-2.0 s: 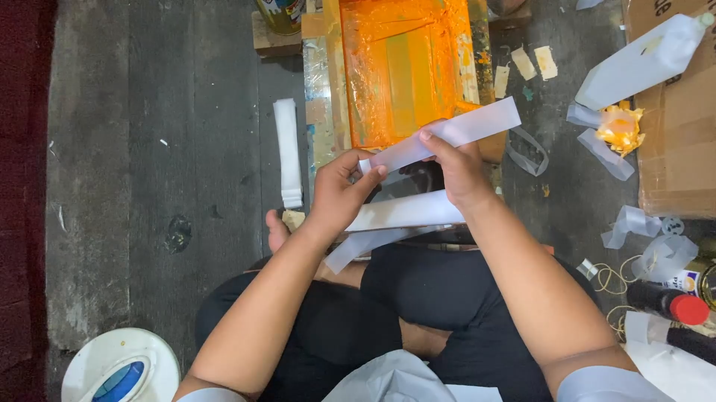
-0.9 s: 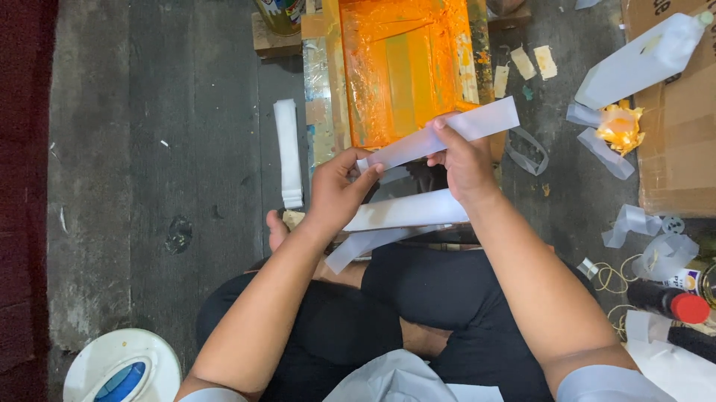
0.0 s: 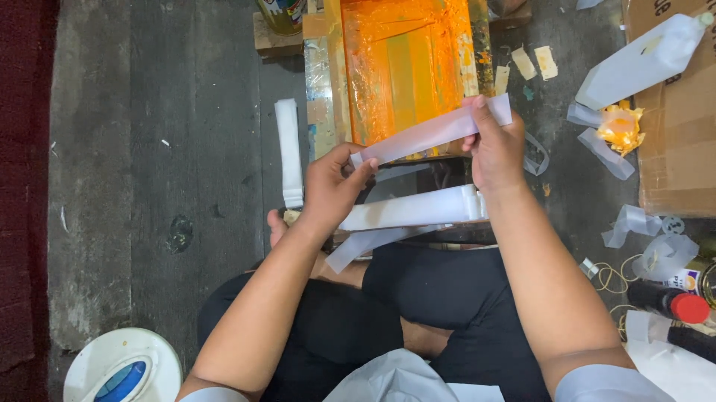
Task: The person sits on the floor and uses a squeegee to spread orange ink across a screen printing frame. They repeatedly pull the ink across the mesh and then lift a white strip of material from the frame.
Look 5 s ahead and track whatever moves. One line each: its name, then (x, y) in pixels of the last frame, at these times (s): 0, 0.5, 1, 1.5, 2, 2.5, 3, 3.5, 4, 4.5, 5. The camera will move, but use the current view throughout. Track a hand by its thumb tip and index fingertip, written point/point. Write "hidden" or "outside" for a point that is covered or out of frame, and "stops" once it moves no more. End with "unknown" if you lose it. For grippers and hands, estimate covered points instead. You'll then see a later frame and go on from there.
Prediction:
translucent white plastic strip: (432, 132) (421, 132) (411, 129) (407, 128) (376, 136) (307, 154) (279, 137) (283, 141) (285, 143) (285, 142) (280, 145)
left hand: (371, 164)/(371, 160) (368, 158)/(366, 151) (352, 155)/(352, 148) (339, 152)/(350, 145) (298, 159)/(304, 141) (236, 173)/(243, 172) (257, 180)/(263, 176) (276, 179)/(282, 178) (286, 182)/(285, 181) (279, 175)/(283, 174) (286, 152)/(272, 136)
right hand: (479, 94)/(465, 103) (498, 86)/(484, 89) (487, 90)/(476, 90) (486, 92)/(474, 90) (454, 121)/(450, 112) (365, 149)/(367, 143) (265, 93)/(257, 87) (292, 104)/(279, 102) (288, 113)/(278, 105) (293, 119)/(274, 99) (288, 150)/(270, 132)

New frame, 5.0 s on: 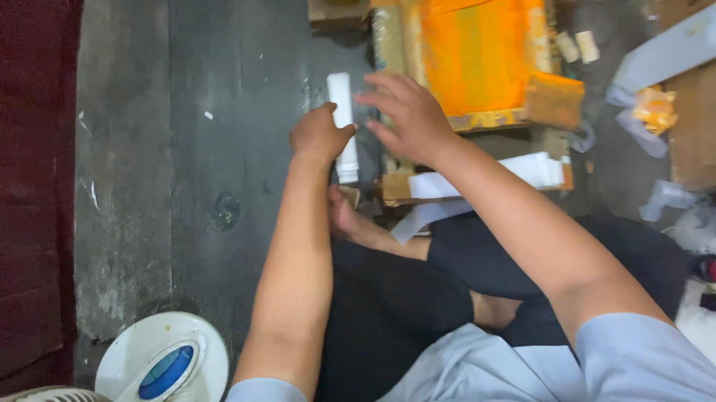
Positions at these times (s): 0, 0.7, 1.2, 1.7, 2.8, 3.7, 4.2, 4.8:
translucent white plastic strip: (342, 121) (363, 127) stops
translucent white plastic strip: hidden (487, 181) (481, 187) (478, 184) (508, 187) (508, 117) (528, 135) (536, 144)
left hand: (355, 126)/(335, 110) (432, 186)/(428, 170) (454, 204)/(446, 173) (447, 195)/(441, 172) (481, 195)/(475, 188) (492, 192)/(487, 188) (512, 204)/(506, 204) (509, 205)/(510, 205)
right hand: (371, 121)/(357, 100) (528, 159)/(522, 156) (506, 194)/(496, 173) (505, 191)/(492, 171) (518, 183)/(515, 178) (508, 150)/(511, 143) (530, 130)/(529, 127) (553, 119)/(552, 118)

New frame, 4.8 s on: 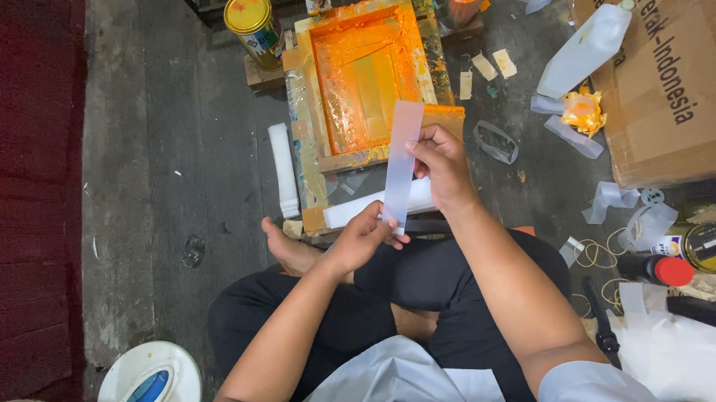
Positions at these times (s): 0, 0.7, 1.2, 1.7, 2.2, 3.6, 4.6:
translucent white plastic strip: (402, 165) (404, 169) (410, 173) (411, 164) (396, 153) (362, 168) (349, 170)
wooden screen printing frame with orange ink: (368, 84) (368, 84) (368, 84) (368, 84) (368, 84) (368, 84) (353, 36)
wooden squeegee: (444, 121) (444, 121) (444, 121) (444, 121) (444, 121) (431, 128) (424, 22)
left hand: (394, 221)/(399, 220) (397, 232)/(391, 232) (393, 224)/(389, 216) (385, 213)/(383, 195) (377, 203)/(372, 182) (347, 200)/(345, 179) (333, 197)/(341, 175)
right hand: (407, 143)/(412, 141) (424, 127)/(426, 128) (435, 123)/(433, 110) (441, 120)/(427, 109) (374, 190)/(370, 150) (414, 161)/(414, 117) (406, 69)/(411, 29)

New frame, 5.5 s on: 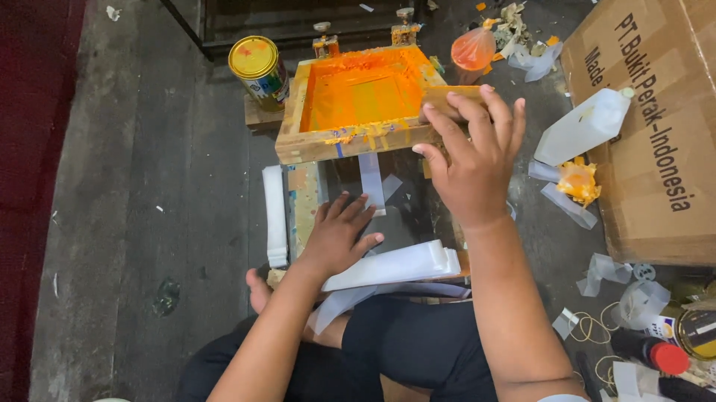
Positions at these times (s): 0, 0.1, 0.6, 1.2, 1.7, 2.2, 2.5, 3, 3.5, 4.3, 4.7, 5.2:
wooden screen printing frame with orange ink: (361, 100) (361, 101) (364, 104) (370, 120) (371, 138) (373, 142) stops
wooden squeegee: (451, 103) (451, 105) (453, 108) (448, 154) (441, 176) (434, 180) (381, 149) (383, 177) (392, 182) (377, 190) (376, 159) (386, 162)
left hand: (382, 234)/(374, 211) (382, 234)/(374, 211) (380, 231)/(374, 205) (331, 199)/(301, 167) (346, 226)/(307, 180) (355, 233)/(310, 186) stops
right hand: (415, 140)/(425, 112) (416, 141)/(425, 112) (415, 146)/(426, 117) (421, 187)/(428, 139) (418, 221)/(413, 169) (429, 190)/(414, 169) (385, 156)/(366, 146) (378, 182)/(364, 168) (384, 188)/(370, 180) (378, 196)/(362, 183) (381, 163)/(361, 158) (384, 176)/(367, 162)

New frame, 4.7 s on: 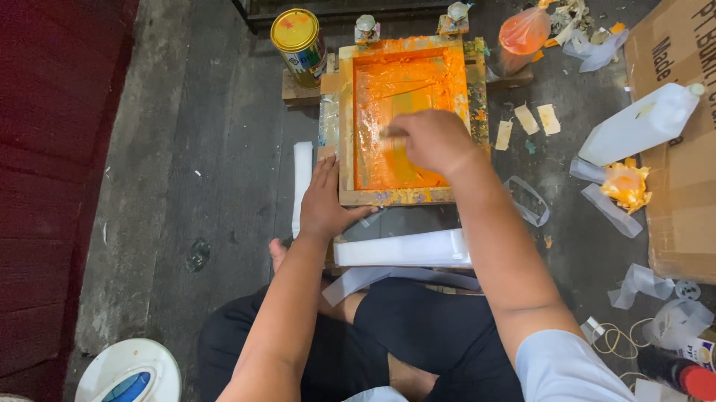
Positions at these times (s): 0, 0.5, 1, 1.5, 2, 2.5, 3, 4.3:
wooden squeegee: (403, 132) (411, 141) (404, 180) (412, 132) (408, 174) (405, 128) (402, 178) (401, 160)
right hand: (409, 141)/(390, 134) (412, 156)/(396, 141) (404, 188)/(390, 183) (405, 144)/(396, 125) (400, 183)/(389, 171) (407, 146)/(389, 121) (403, 186)/(387, 176) (395, 167)/(385, 159)

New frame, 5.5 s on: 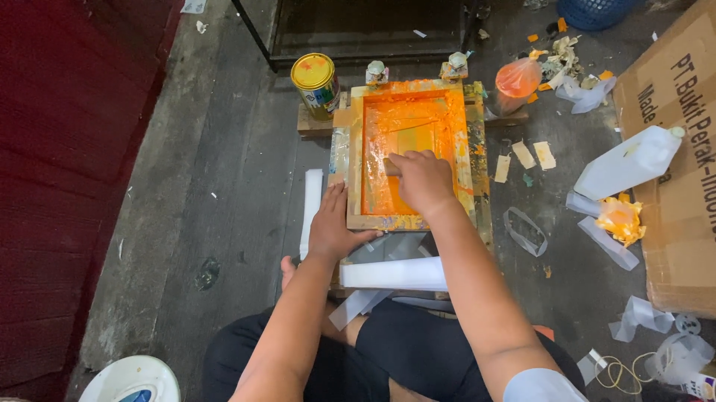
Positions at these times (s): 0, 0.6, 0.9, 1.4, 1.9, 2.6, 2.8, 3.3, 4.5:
wooden squeegee: (405, 165) (403, 194) (401, 197) (403, 182) (398, 199) (403, 190) (400, 206) (404, 175) (401, 164)
right hand: (403, 177)/(387, 160) (397, 202)/(391, 192) (393, 208)/(390, 199) (399, 192)/(391, 173) (389, 208)/(385, 202) (397, 199)/(388, 186) (396, 215)/(388, 210) (399, 187)/(384, 175) (402, 177)/(385, 154)

